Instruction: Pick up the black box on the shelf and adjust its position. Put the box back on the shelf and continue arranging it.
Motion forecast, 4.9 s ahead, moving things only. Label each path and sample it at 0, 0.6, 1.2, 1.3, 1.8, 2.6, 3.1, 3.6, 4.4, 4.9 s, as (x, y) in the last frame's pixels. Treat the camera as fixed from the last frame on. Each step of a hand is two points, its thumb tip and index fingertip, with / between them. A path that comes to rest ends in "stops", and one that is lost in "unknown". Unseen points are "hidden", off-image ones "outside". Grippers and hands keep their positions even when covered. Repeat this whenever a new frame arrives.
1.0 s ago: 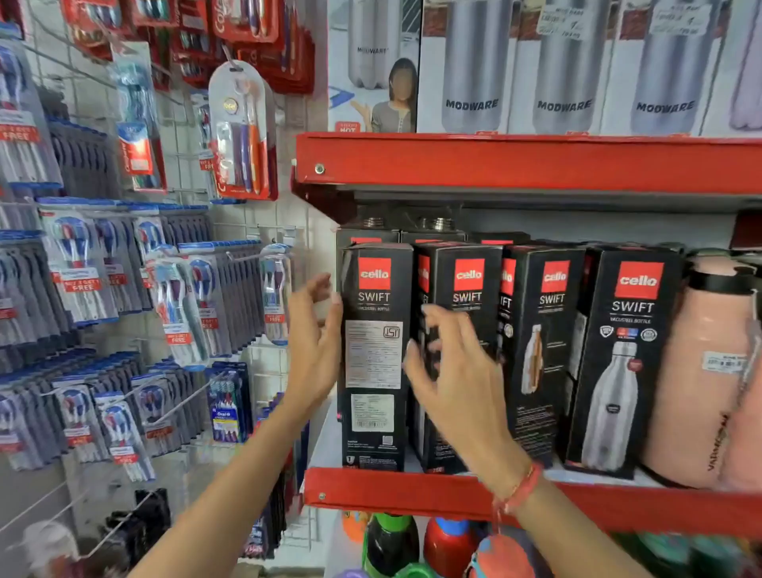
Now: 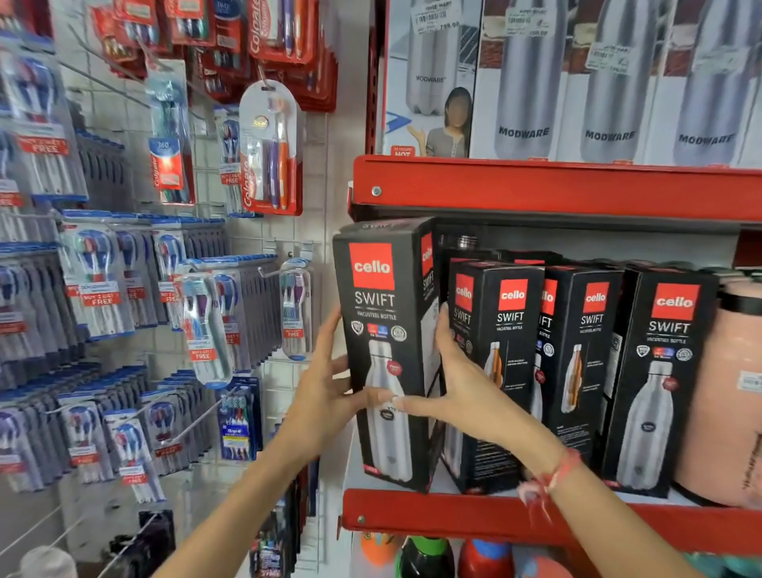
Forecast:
black Cello Swift bottle box: (392, 355) (397, 372) stops
black Cello Swift bottle box: (494, 372) (494, 372) (496, 370) (501, 366) (490, 366) (472, 372) stops
black Cello Swift bottle box: (575, 367) (575, 367) (575, 367) (575, 367) (575, 367) (565, 377) (583, 365) (578, 366) (564, 375) (562, 377)
left hand: (384, 393)/(346, 304) (390, 394)/(361, 316) (437, 368)/(425, 321) (456, 370)/(431, 317) (501, 391)/(456, 322) (446, 375)/(435, 368) (566, 389)/(515, 336) (597, 404)/(547, 315) (515, 369)/(514, 347) (375, 417)/(357, 391)
right hand: (391, 402)/(444, 300) (417, 389)/(430, 327) (469, 394)/(541, 327) (478, 393)/(549, 321) (504, 388)/(533, 302) (566, 366)/(590, 327) (573, 378)/(652, 304) (618, 367)/(620, 297) (567, 354)/(582, 302) (411, 455)/(423, 417)

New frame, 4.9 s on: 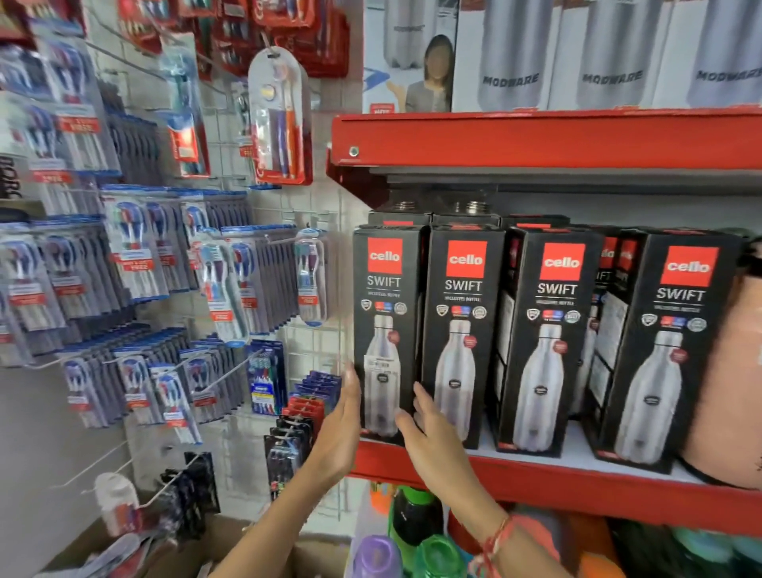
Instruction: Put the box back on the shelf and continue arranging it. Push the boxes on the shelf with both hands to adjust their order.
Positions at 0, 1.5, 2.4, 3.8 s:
left hand: (354, 371)/(349, 351) (431, 400)/(432, 398) (487, 382)/(500, 401) (642, 393)/(636, 423)
right hand: (393, 410)/(412, 378) (475, 414)/(479, 396) (557, 414)/(540, 396) (660, 442)/(673, 419)

